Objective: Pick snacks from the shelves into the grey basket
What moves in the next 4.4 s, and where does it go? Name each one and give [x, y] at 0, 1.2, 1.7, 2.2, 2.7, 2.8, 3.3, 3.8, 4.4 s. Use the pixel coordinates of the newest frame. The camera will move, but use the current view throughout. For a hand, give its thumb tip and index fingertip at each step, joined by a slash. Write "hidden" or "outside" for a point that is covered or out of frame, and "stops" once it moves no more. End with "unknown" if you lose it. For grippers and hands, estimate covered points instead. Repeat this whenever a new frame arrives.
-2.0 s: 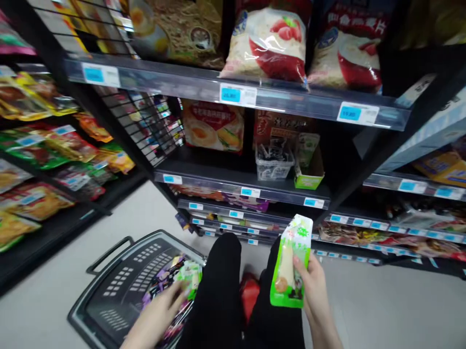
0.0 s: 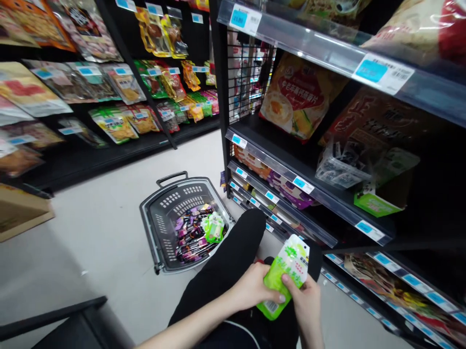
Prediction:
green and white snack pouch: [284, 276] [218, 216] [224, 215] [233, 214] [248, 213] stops
green and white snack pouch: hidden hidden hidden [392, 163] [453, 228] [465, 248] [350, 243] [319, 242] [321, 252]
left hand: [286, 305]/[280, 292] [230, 229]/[231, 230] unknown
right hand: [284, 275]/[286, 271] [332, 247]/[339, 239] [399, 154]/[397, 140] [411, 155]/[399, 149] outside [457, 225]/[450, 231] [362, 251]/[344, 240] [320, 255]/[316, 256] [319, 254]/[314, 248]

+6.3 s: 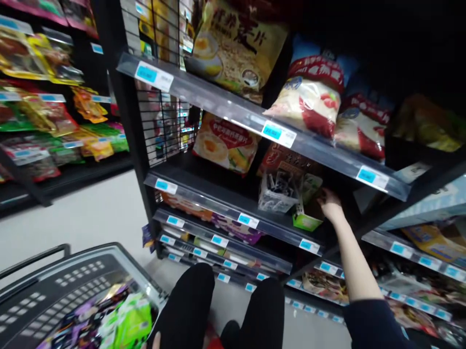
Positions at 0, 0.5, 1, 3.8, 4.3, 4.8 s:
green and white snack pouch: [311, 188] [307, 189] [329, 225] hidden hidden hidden
green and white snack pouch: hidden hidden hidden [327, 198] [285, 290] [261, 287]
right hand: [320, 199]/[321, 189] [316, 186]/[311, 182] [347, 210]/[345, 208] [347, 186]/[344, 188] [281, 238]/[283, 233] [268, 276]/[264, 267]

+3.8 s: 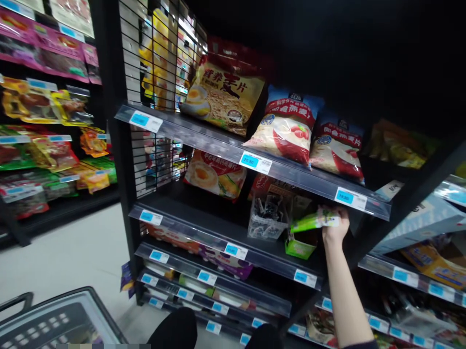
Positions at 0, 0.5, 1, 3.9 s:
green and white snack pouch: [315, 222] [263, 343] [241, 341] hidden
right hand: [333, 209]/[330, 211] [260, 273]/[263, 267] [248, 324]/[246, 312] [306, 240]/[308, 234]

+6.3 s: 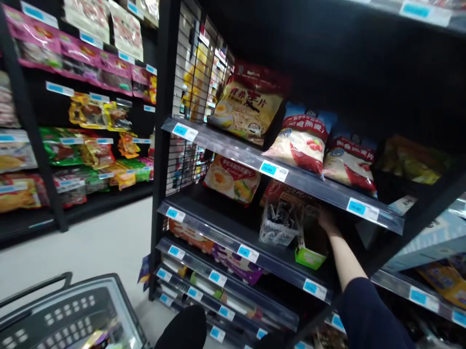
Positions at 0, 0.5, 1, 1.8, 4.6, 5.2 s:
green and white snack pouch: hidden [314, 219] [323, 301] outside hidden hidden
green and white snack pouch: hidden hidden hidden hidden [325, 264] outside
right hand: [318, 212]/[315, 206] [326, 212]/[321, 211] [333, 252]/[322, 252] outside/[251, 337] [326, 249]/[327, 241] outside/[238, 347]

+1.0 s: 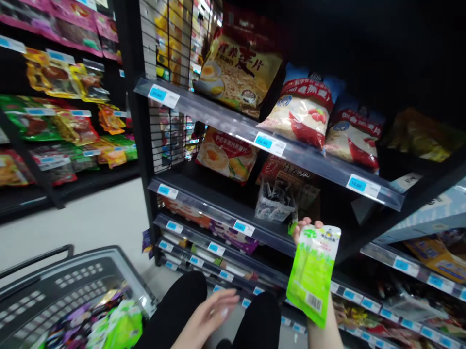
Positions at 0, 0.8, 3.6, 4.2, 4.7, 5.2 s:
green and white snack pouch: [313, 271] [240, 317] hidden hidden hidden hidden
green and white snack pouch: hidden hidden [317, 238] outside outside outside
left hand: [225, 308]/[236, 295] [242, 333]/[238, 334] unknown
right hand: [327, 227]/[315, 228] [244, 316]/[243, 302] [319, 225]/[321, 217] [234, 312]/[231, 309] [228, 346]/[220, 338] outside

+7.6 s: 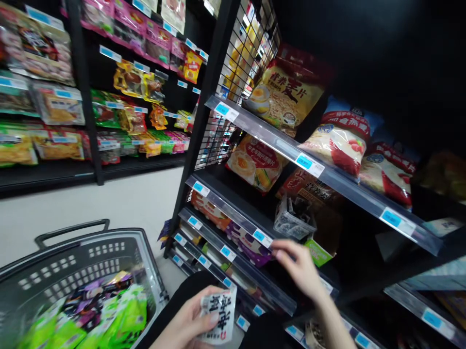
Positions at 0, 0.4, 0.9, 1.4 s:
black and white braised egg packet: [218, 315] [179, 317] [184, 339] outside
left hand: [222, 315]/[227, 300] [187, 320]/[184, 298] [184, 341]/[187, 320] [149, 342]/outside
right hand: [277, 250]/[270, 245] [289, 208]/[290, 210] [285, 209]/[290, 211] [238, 304]/[227, 293]

